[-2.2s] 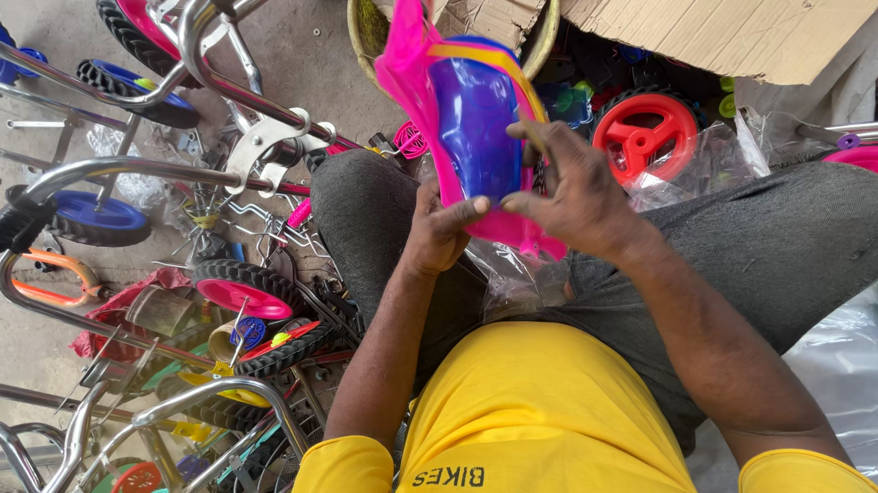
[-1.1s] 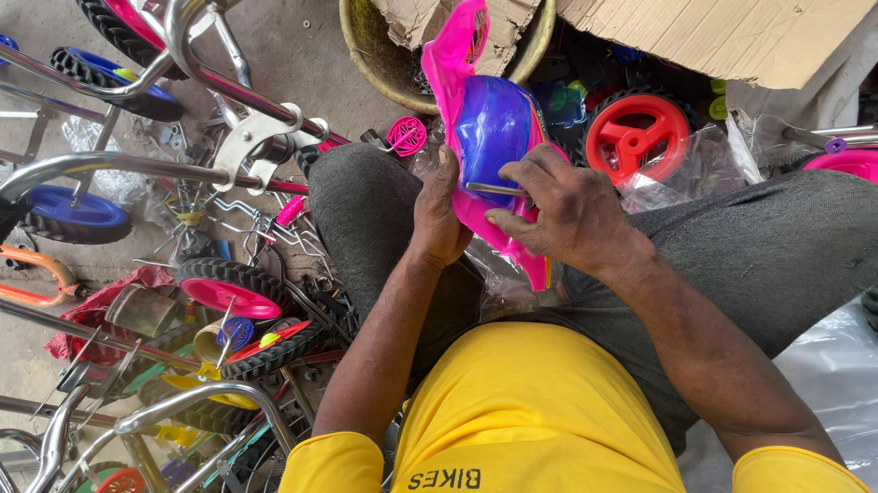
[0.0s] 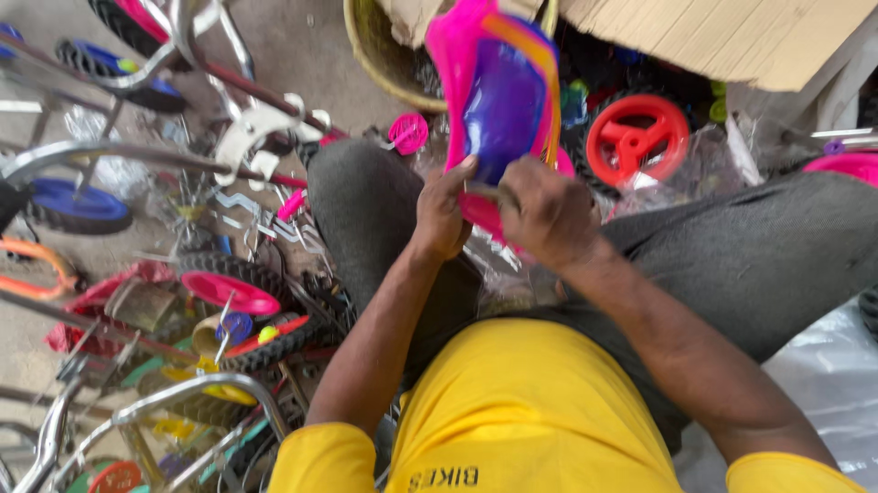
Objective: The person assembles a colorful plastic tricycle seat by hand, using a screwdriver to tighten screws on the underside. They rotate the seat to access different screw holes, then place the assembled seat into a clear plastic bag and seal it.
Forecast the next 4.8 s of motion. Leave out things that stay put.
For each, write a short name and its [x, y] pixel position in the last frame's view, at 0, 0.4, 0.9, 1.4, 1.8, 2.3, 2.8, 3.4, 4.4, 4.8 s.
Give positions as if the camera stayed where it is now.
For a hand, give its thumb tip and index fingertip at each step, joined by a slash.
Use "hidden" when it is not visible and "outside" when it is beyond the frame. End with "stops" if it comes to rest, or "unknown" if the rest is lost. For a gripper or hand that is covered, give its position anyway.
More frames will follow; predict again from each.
pink, yellow and blue plastic tricycle shell: [501, 116] [524, 123] [542, 119] [524, 128] [515, 132] [514, 112] [517, 139] [481, 202] [445, 228] [429, 215]
green-handled screwdriver: [505, 196] [576, 139] [640, 121] [620, 120] [620, 123] [626, 114] [661, 113] [551, 168] [542, 238] [560, 253]
left hand: [462, 154]/[474, 157] [501, 187]/[509, 171] [473, 165]/[483, 143] [462, 153]/[478, 140] [464, 166]/[479, 145] [402, 138]/[420, 111] [454, 174]/[448, 131] [462, 195]/[468, 160] [454, 310]/[454, 263] [375, 276]/[377, 214]
right hand: [495, 185]/[512, 185] [526, 157]/[547, 119] [609, 73]/[603, 67] [595, 74]/[586, 90] [592, 71]/[587, 72] [619, 42]/[605, 90] [604, 114]/[603, 85] [499, 188]/[519, 179] [473, 285]/[495, 239] [552, 215]/[548, 238]

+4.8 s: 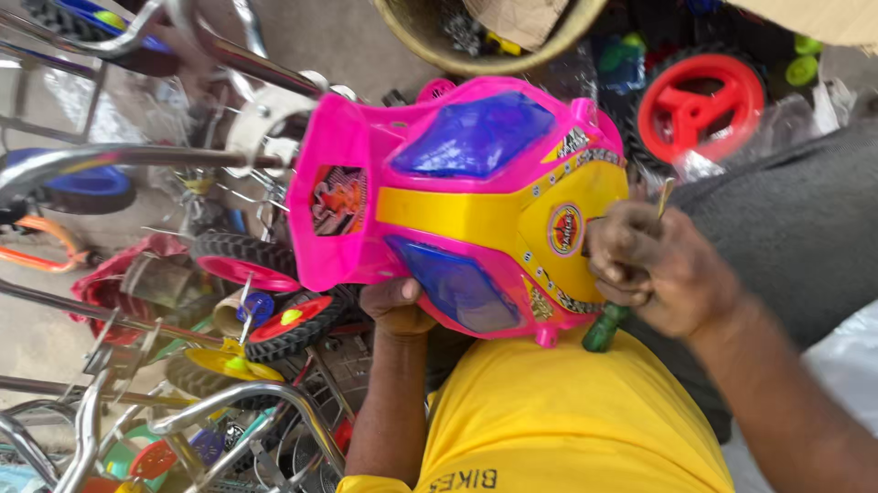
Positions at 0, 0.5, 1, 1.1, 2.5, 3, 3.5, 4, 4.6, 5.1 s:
pink, yellow and blue plastic tricycle shell: [466, 212] [474, 200] [485, 203] [493, 206] [502, 232] [509, 261] [492, 259] [490, 249] [519, 222] [491, 117]
green-handled screwdriver: [631, 267] [629, 317] [660, 316] [662, 337] [611, 253] [672, 290] [603, 290] [564, 255] [579, 217] hidden
left hand: [411, 286]/[408, 212] [419, 277]/[420, 206] [433, 286]/[440, 212] [429, 284]/[434, 209] [497, 333]/[501, 240] [501, 361]/[510, 271] [489, 344]/[485, 267] [500, 339]/[507, 304] [523, 294]/[522, 268] [367, 123]/[394, 102]
right hand: [624, 223]/[614, 247] [573, 305]/[541, 253] [577, 303]/[571, 280] [584, 324]/[563, 288] [557, 303]/[582, 248] [571, 332]/[583, 281] [542, 340]/[557, 280] [524, 309]/[578, 270] [555, 258]/[561, 237] [623, 99]/[634, 96]

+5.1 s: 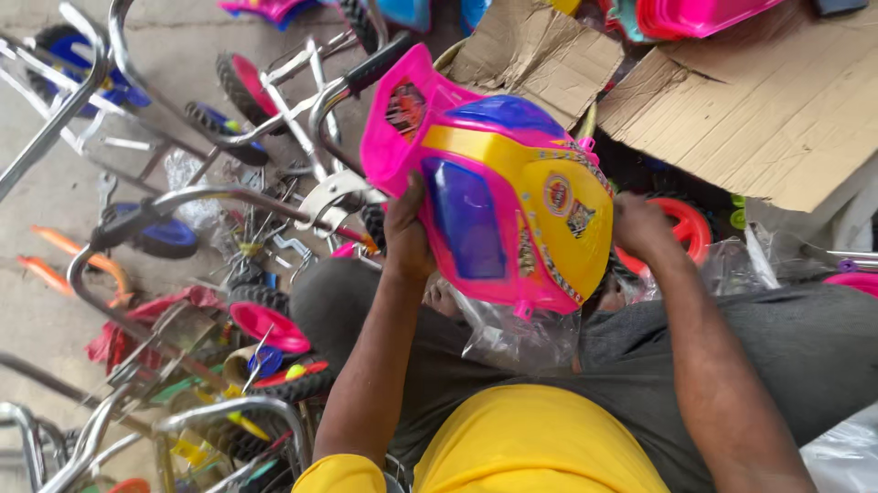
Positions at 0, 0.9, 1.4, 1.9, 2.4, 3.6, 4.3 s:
pink, yellow and blue plastic tricycle shell: [497, 189] [600, 184] [627, 161] [577, 221] [590, 231] [583, 232] [583, 251]
left hand: [410, 175]/[432, 166] [483, 160]/[510, 162] [490, 179]/[492, 212] [442, 179]/[488, 172] [483, 207]/[510, 207] [471, 200]/[501, 197] [474, 217]/[490, 224]
right hand: [602, 212]/[612, 212] [638, 213]/[641, 204] [707, 162]/[716, 157] [676, 202]/[670, 183] [682, 191]/[667, 174] [676, 177]/[662, 170] [659, 196]/[652, 202]

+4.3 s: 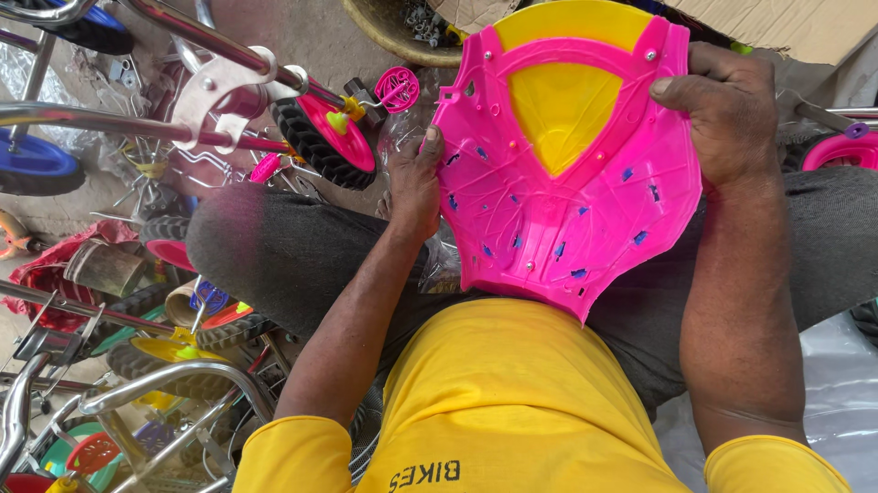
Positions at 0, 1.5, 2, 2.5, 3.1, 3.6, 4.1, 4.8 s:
pink, yellow and blue plastic tricycle shell: [562, 164] [574, 121] [565, 131] [551, 125] [563, 106] [499, 62] [578, 156] [562, 157]
left hand: [428, 135]/[449, 139] [429, 136]/[461, 127] [450, 163]/[462, 128] [462, 166]/[474, 137] [461, 158]/[476, 147] [444, 142]/[434, 115] [457, 138]/[418, 89] [426, 147]/[455, 106]
right hand: [657, 86]/[647, 94] [726, 41]/[712, 65] [747, 69]/[696, 40] outside outside [665, 80]/[607, 79] [668, 50]/[650, 37] [751, 62]/[752, 48]

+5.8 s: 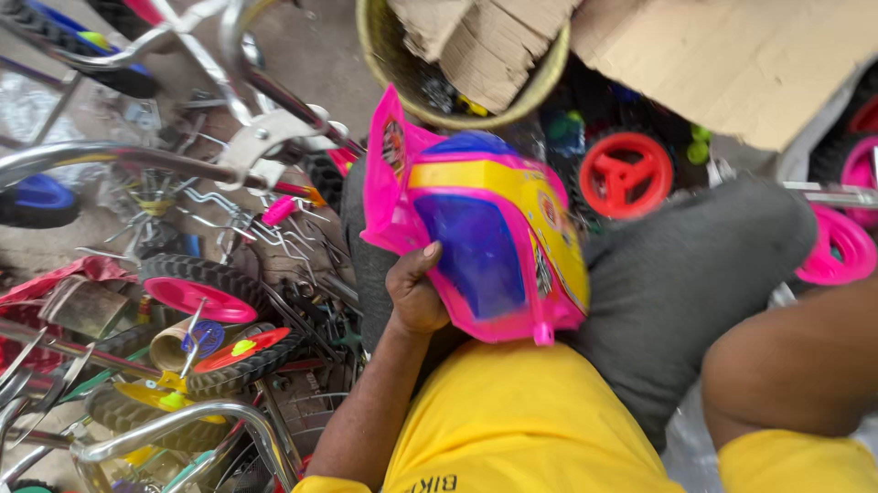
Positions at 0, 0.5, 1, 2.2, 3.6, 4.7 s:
pink, yellow and blue plastic tricycle shell: [477, 230] [481, 197] [475, 206] [472, 202] [514, 153] [458, 110]
green-handled screwdriver: hidden [589, 102] [590, 99] [567, 151] hidden hidden
left hand: [430, 246]/[462, 233] [451, 234]/[479, 199] [445, 230]/[474, 204] [400, 223]/[451, 185] [431, 201]/[463, 163] [484, 225]/[487, 181]
right hand: [613, 170]/[589, 160] [615, 77]/[581, 131] [575, 46]/[550, 87] [582, 129]/[541, 163] [579, 231]/[603, 217] [525, 216]/[543, 176]

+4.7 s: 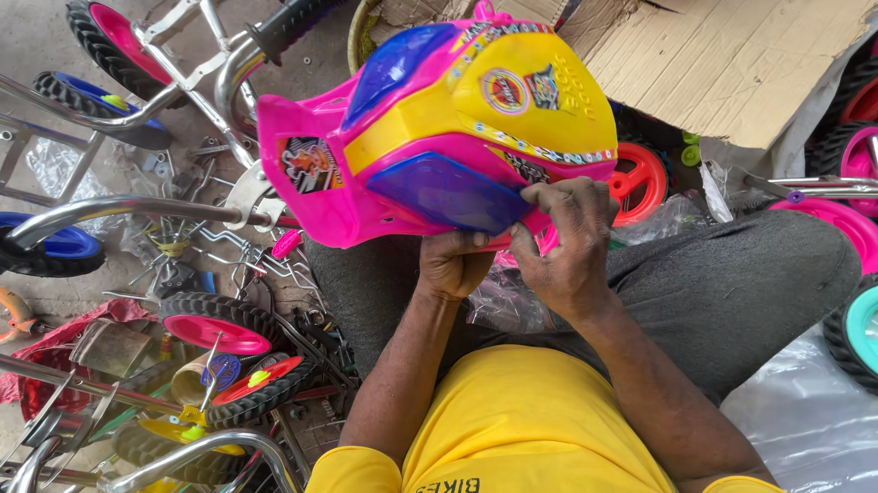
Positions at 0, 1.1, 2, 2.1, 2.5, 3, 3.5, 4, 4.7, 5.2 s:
pink, yellow and blue plastic tricycle shell: [446, 137] [447, 151] [486, 160] [488, 160] [484, 188] [467, 202] [472, 206] [468, 216] [466, 214] [453, 230]
green-handled screwdriver: hidden hidden [660, 189] [769, 205] [666, 316] [640, 305] [636, 302] [642, 301] [647, 309] [639, 304]
left hand: [479, 239]/[478, 199] [483, 211]/[477, 180] [489, 224]/[490, 188] [493, 224]/[495, 188] [529, 287]/[532, 246] [529, 299]/[524, 265] [536, 304]/[531, 268] [555, 309]/[550, 284] [559, 318]/[557, 294] [545, 322]/[544, 284]
right hand: [515, 227]/[528, 190] [528, 186]/[548, 137] [702, 144]/[707, 148] [819, 153]/[805, 168] [608, 280]/[605, 241] [615, 286]/[603, 250] [610, 289]/[598, 260] [620, 295]/[604, 266] [617, 288]/[612, 263] [622, 295]/[607, 260]

